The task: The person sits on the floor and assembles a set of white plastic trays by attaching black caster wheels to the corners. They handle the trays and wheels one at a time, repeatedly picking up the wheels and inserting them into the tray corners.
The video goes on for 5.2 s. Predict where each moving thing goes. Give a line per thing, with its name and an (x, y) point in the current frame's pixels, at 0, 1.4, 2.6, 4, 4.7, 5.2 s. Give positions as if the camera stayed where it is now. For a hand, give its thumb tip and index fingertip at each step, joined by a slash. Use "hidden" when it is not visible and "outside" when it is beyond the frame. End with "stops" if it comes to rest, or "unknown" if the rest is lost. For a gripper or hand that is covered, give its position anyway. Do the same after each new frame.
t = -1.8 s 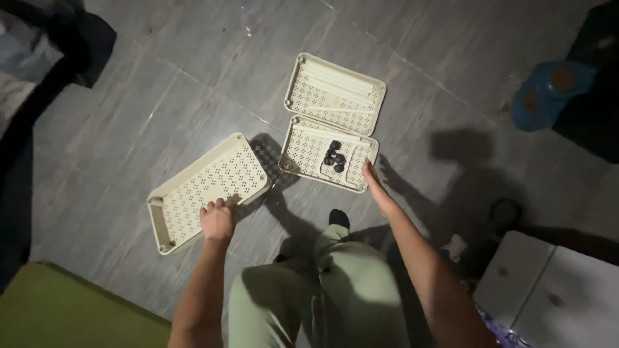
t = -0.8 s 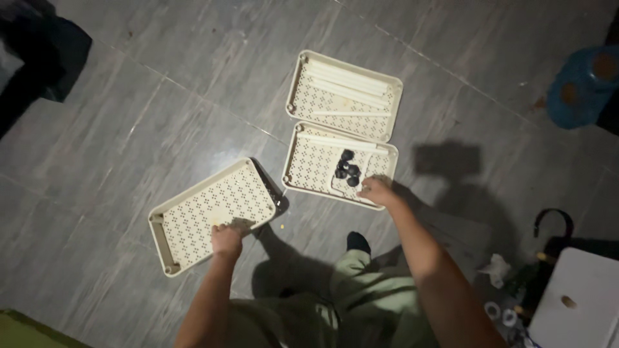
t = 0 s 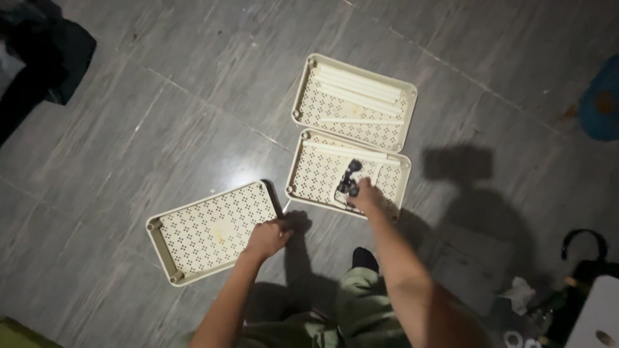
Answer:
white perforated plastic tray: (215, 233) (204, 249) stops
black caster wheel: (354, 190) (319, 153) (307, 154) (318, 158) (316, 153) (313, 139)
black caster wheel: (355, 166) hidden hidden (352, 188) (353, 177) (350, 133)
left hand: (289, 234)/(285, 228) (312, 157)/(316, 154) (307, 157)/(303, 145) (308, 159)/(318, 151) (304, 144)/(326, 145) (304, 134)/(311, 130)
right hand: (346, 199)/(360, 183) (319, 164)/(318, 146) (319, 157)/(320, 147) (354, 183)/(357, 180) (352, 169)/(355, 165) (360, 136)/(355, 131)

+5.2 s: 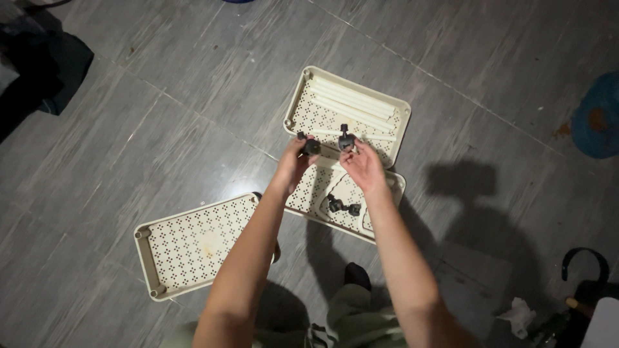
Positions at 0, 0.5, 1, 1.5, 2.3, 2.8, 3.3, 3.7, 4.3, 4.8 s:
black caster wheel: (310, 146) (311, 150) (319, 158) (317, 194) (314, 189) stops
black caster wheel: (346, 140) (341, 135) (337, 152) (332, 176) stops
black caster wheel: (335, 204) (335, 204) (335, 204) (335, 204) (340, 148) (335, 141) (307, 151) (306, 189) (301, 180) (301, 182)
black caster wheel: (354, 209) (354, 209) (354, 209) (354, 209) (354, 209) (354, 209) (349, 206) (346, 204) (351, 170) (331, 181)
left hand: (302, 141)/(309, 138) (314, 139)/(308, 143) (321, 155)/(317, 149) (308, 178)/(303, 168) (329, 148)/(334, 141) (331, 142)/(334, 136) (307, 144)/(307, 151) (307, 173)/(310, 179) (297, 168)/(305, 169) (311, 187)/(299, 175)
right hand: (356, 143)/(351, 138) (343, 144)/(346, 137) (338, 163)/(339, 162) (337, 187)/(334, 185) (352, 149)/(337, 147) (335, 153)/(347, 138) (340, 209)/(347, 196) (346, 199)/(346, 194) (360, 171)/(349, 160) (334, 183)/(333, 173)

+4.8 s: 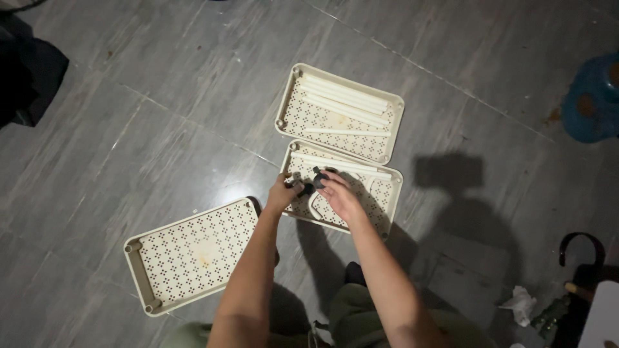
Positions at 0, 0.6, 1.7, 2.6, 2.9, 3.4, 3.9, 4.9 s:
white perforated plastic tray: (194, 255) (193, 257) (106, 280) outside outside outside outside outside
black caster wheel: (291, 182) (302, 177) stops
black caster wheel: (320, 180) (327, 180) (232, 196) outside outside outside outside outside
left hand: (301, 186)/(289, 175) (257, 208)/(245, 212) (133, 265)/(123, 261) outside outside outside outside outside
right hand: (324, 181)/(322, 172) (333, 178)/(329, 174) (227, 193)/(228, 189) outside outside outside outside outside

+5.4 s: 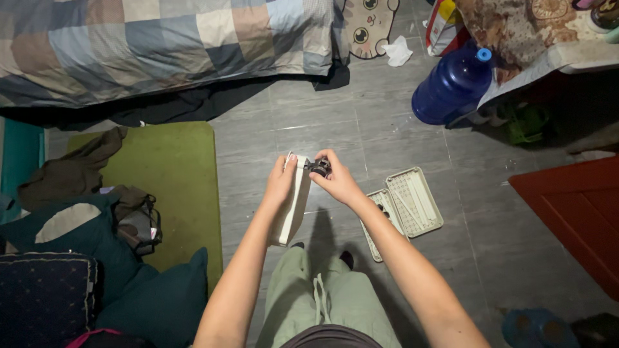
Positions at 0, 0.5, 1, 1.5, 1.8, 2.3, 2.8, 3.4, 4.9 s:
white perforated plastic tray: (292, 201) (293, 203) (297, 206) (296, 203) (296, 204) (302, 204) (297, 199) (305, 194) (313, 189)
black caster wheel: (320, 167) (321, 172) (322, 174) (324, 174) (323, 175) (326, 171) (322, 167) (323, 168) (332, 204)
left hand: (292, 157)/(295, 162) (300, 162)/(301, 164) (302, 163)/(302, 167) (301, 163)/(299, 166) (302, 163)/(300, 166) (303, 161)/(302, 164) (294, 154)/(297, 159) (300, 156)/(303, 156) (323, 197)/(324, 168)
right hand: (312, 175)/(318, 159) (311, 174)/(318, 164) (313, 177)/(318, 168) (312, 176)/(318, 171) (313, 178)/(319, 167) (314, 173)/(320, 162) (320, 177)/(323, 161) (319, 177)/(328, 160) (332, 190)/(333, 163)

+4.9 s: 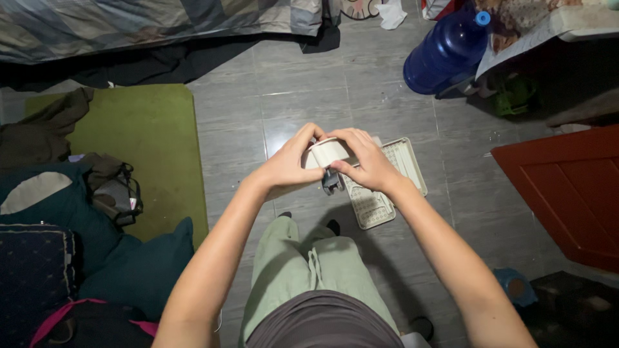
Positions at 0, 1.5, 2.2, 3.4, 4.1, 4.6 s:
white perforated plastic tray: (311, 164) (289, 164) stops
left hand: (323, 173)/(324, 142) (322, 180)/(319, 151) (336, 200)/(325, 152) (333, 197)/(320, 138) (335, 203)/(324, 140) (335, 193)/(323, 144)
right hand: (332, 165)/(334, 137) (328, 179)/(326, 141) (329, 175)/(334, 148) (323, 188)/(330, 130) (329, 188)/(334, 131) (337, 194)/(335, 140)

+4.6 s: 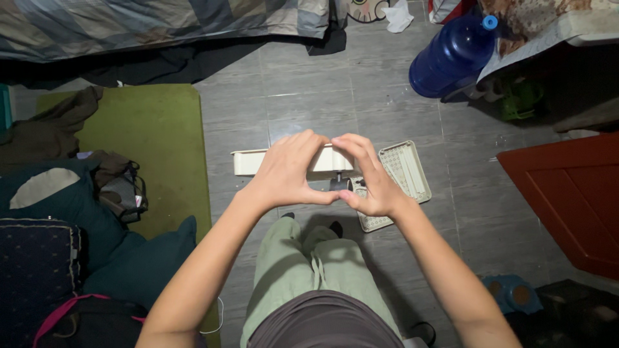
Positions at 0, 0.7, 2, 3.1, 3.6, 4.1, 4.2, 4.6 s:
white perforated plastic tray: (295, 162) (297, 157) (313, 151) (279, 161) (289, 163) (289, 164) (289, 164) (262, 158)
black caster wheel: (339, 186) (341, 189) (397, 158) (362, 152) (370, 146) (372, 148) (372, 147) (346, 131)
left hand: (337, 195)/(326, 146) (342, 200)/(333, 150) (260, 138)/(267, 118) (272, 151)/(262, 138) (255, 138)/(252, 130) (257, 140)/(254, 132) (260, 141)/(255, 132) (298, 176)/(289, 152)
right hand: (340, 196)/(338, 142) (343, 179)/(341, 144) (404, 144)/(396, 117) (380, 153)/(365, 138) (375, 161)/(377, 135) (381, 160)/(382, 138) (378, 163)/(382, 137) (384, 155)/(391, 134)

